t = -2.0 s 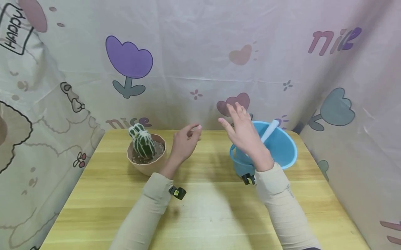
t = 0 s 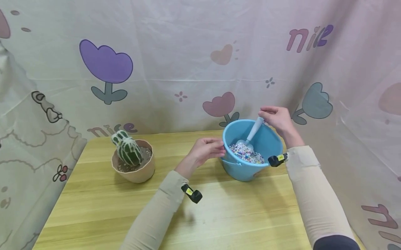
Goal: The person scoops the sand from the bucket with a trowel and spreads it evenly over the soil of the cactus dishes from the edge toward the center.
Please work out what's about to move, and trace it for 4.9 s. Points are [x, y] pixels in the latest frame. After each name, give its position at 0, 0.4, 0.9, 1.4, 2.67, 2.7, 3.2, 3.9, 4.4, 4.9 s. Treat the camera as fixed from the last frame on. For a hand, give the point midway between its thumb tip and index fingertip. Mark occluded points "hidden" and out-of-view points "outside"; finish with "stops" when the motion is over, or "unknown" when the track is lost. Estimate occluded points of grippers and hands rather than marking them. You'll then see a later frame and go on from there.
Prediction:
right hand: [259, 110] [256, 112] [251, 119] [248, 124] [251, 122] [250, 122] [252, 123] [252, 122] [253, 122] [257, 119]

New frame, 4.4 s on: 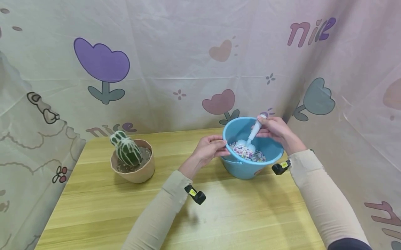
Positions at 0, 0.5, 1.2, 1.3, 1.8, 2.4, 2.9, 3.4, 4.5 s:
light blue plastic trowel: [250, 139] [252, 137] [253, 135] [253, 135] [254, 133] [254, 130] [252, 127] [243, 123] [209, 124]
left hand: [223, 142] [223, 142] [223, 141] [223, 141] [223, 141] [224, 141] [221, 140] [208, 128] [168, 115]
right hand: [253, 120] [258, 116] [261, 115] [262, 115] [265, 113] [268, 109] [266, 107] [258, 103] [222, 102]

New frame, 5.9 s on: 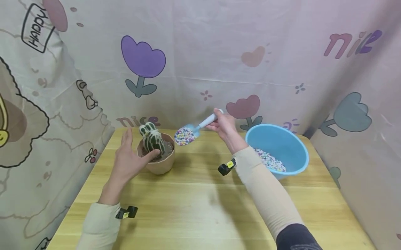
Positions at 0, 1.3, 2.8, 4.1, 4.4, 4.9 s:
light blue plastic trowel: [197, 129] [186, 131] stops
left hand: [137, 139] [141, 150] unknown
right hand: [211, 110] [198, 112] [192, 110] stops

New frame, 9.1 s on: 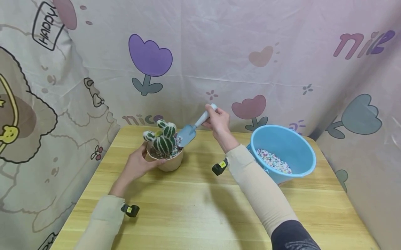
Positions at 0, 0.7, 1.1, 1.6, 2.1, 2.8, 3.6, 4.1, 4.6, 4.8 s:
light blue plastic trowel: [195, 127] [195, 127] [194, 127] [194, 126] [195, 126] [199, 125] [213, 121] [226, 118] [246, 117] [254, 117]
left hand: [151, 149] [154, 150] [156, 152] [155, 151] [156, 151] [151, 147] [150, 126] [185, 136] [204, 141] [211, 143]
right hand: [202, 106] [201, 106] [200, 105] [198, 104] [199, 103] [206, 102] [222, 98] [238, 96] [263, 96] [272, 97]

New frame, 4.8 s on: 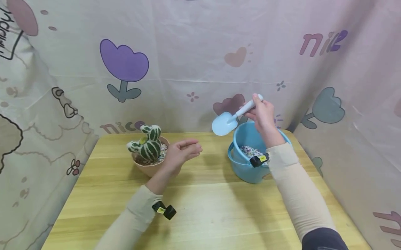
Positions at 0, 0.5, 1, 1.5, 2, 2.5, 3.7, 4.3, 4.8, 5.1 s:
light blue plastic trowel: [234, 116] [256, 117] [265, 123] [262, 131] [258, 135] [256, 137] [254, 142] [255, 144] stops
left hand: [195, 145] [213, 147] [223, 146] [231, 146] [233, 145] stops
right hand: [250, 96] [274, 97] [281, 104] [274, 111] [264, 117] [259, 122] [258, 125] [258, 125] [256, 127] [256, 128]

